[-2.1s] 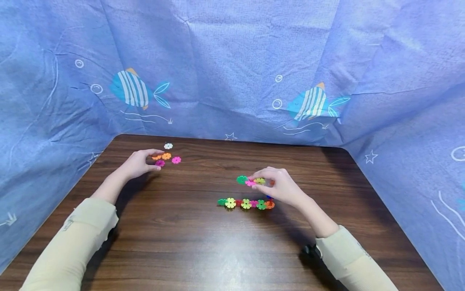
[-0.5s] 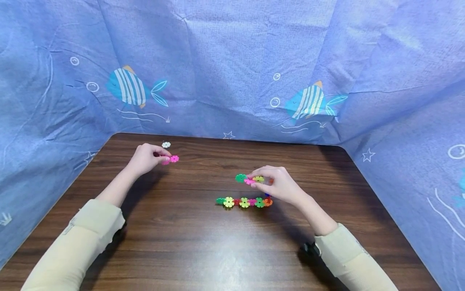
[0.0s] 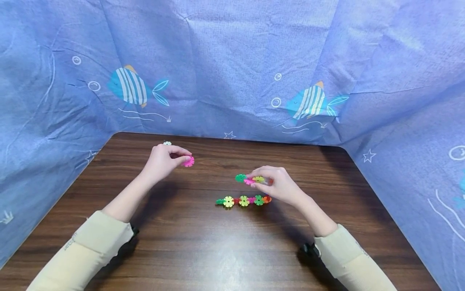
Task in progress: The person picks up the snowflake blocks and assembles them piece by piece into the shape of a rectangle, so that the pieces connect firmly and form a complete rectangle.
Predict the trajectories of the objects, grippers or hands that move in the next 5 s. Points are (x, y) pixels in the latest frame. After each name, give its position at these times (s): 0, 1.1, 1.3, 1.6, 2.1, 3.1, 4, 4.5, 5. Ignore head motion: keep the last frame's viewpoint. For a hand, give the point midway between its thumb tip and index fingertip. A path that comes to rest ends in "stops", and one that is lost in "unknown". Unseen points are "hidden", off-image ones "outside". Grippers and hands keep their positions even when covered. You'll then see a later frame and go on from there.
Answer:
pink snowflake block: (189, 162) (230, 176) (231, 177) (232, 180) (233, 183) (237, 180) stops
left hand: (189, 157) (229, 173) (232, 174) (232, 177) (234, 180) (207, 163) (175, 158) (175, 163) (179, 165)

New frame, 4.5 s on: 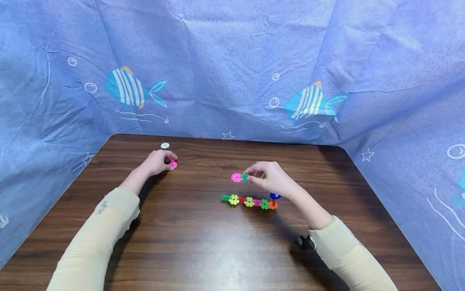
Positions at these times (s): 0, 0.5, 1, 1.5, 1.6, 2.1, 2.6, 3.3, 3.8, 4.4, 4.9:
multicolored snowflake block assembly: (257, 203) (255, 203) (256, 203) (256, 203) (256, 202) (255, 202) (255, 202) (253, 200) (254, 204) (253, 213) (248, 219)
pink snowflake block: (236, 178) (236, 178) (238, 176) (238, 175) (238, 175) (238, 175) (237, 176) (237, 178) (236, 177) (248, 171) (251, 174)
pink snowflake block: (173, 165) (176, 165) (191, 160) (207, 162) (211, 164) (227, 174) (229, 175) (231, 175) (230, 174) (241, 169) (244, 171)
left hand: (174, 164) (177, 166) (190, 159) (206, 161) (209, 163) (225, 173) (227, 174) (229, 175) (230, 174) (203, 161) (176, 156)

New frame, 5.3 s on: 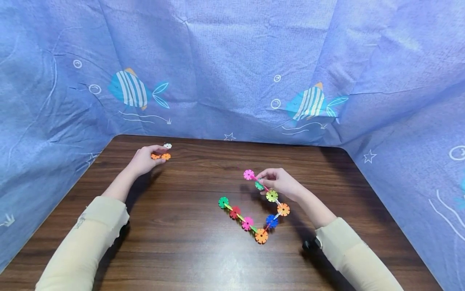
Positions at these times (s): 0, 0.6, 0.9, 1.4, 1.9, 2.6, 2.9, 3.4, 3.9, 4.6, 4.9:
multicolored snowflake block assembly: (248, 223) (235, 221) (230, 220) (225, 218) (227, 220) (226, 217) (225, 217) (223, 211) (222, 211) (218, 212) (216, 210)
pink snowflake block: (255, 179) (258, 184) (259, 187) (260, 189) (260, 190) (261, 189) (262, 188) (259, 183) (258, 182) (256, 185) (255, 185)
pink snowflake block: (249, 175) (255, 179) (255, 181) (256, 182) (258, 182) (260, 181) (261, 181) (260, 175) (258, 174) stops
orange snowflake block: (155, 156) (156, 156) (156, 156) (160, 162) (165, 159) (193, 161) (208, 168) (231, 173) (244, 173) (249, 174) (250, 175)
left hand: (164, 155) (157, 157) (158, 157) (157, 161) (163, 159) (192, 160) (207, 165) (229, 169) (242, 172) (250, 176) (251, 176)

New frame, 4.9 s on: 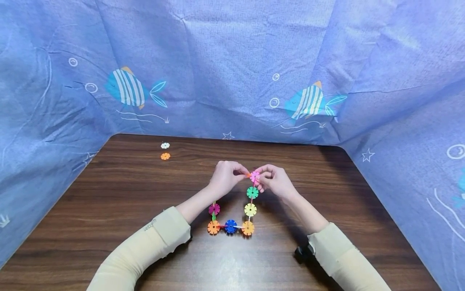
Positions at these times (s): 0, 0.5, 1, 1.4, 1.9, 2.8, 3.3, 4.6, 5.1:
orange snowflake block: (165, 156) (165, 156) (165, 156) (165, 156) (165, 156) (170, 164) (175, 164) (229, 174) (236, 176)
left hand: (250, 175) (247, 177) (223, 163) (196, 155) (174, 155) (169, 164) (174, 165) (229, 172) (237, 174)

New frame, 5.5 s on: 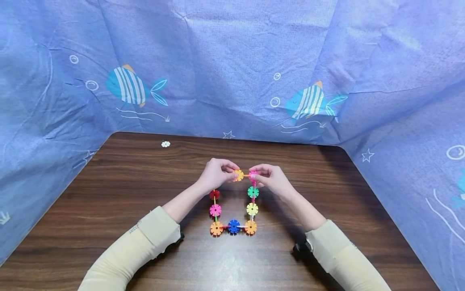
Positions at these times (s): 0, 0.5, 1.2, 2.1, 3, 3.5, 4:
pink snowflake block: (254, 184) (254, 185) (253, 186) (261, 185) stops
white snowflake block: (166, 144) (166, 144) (166, 144) (166, 144) (169, 152) (171, 158) (182, 158)
left hand: (238, 174) (239, 175) (237, 172) (178, 147) (169, 154) (170, 158) (183, 157)
right hand: (250, 175) (250, 176) (249, 178) (257, 177) stops

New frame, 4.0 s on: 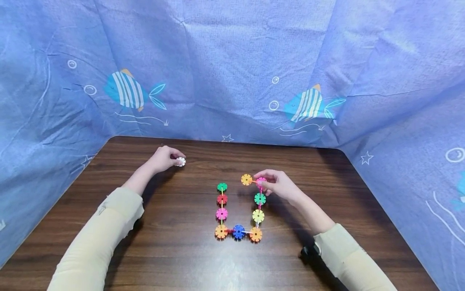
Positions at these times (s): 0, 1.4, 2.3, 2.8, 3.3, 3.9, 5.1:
white snowflake block: (180, 162) (229, 176) (233, 178) (234, 179) stops
left hand: (182, 161) (231, 177) (235, 179) (236, 180) (238, 181) (225, 181) (227, 183)
right hand: (256, 181) (253, 179) (246, 179) (243, 181) (241, 182) (244, 181) (245, 183)

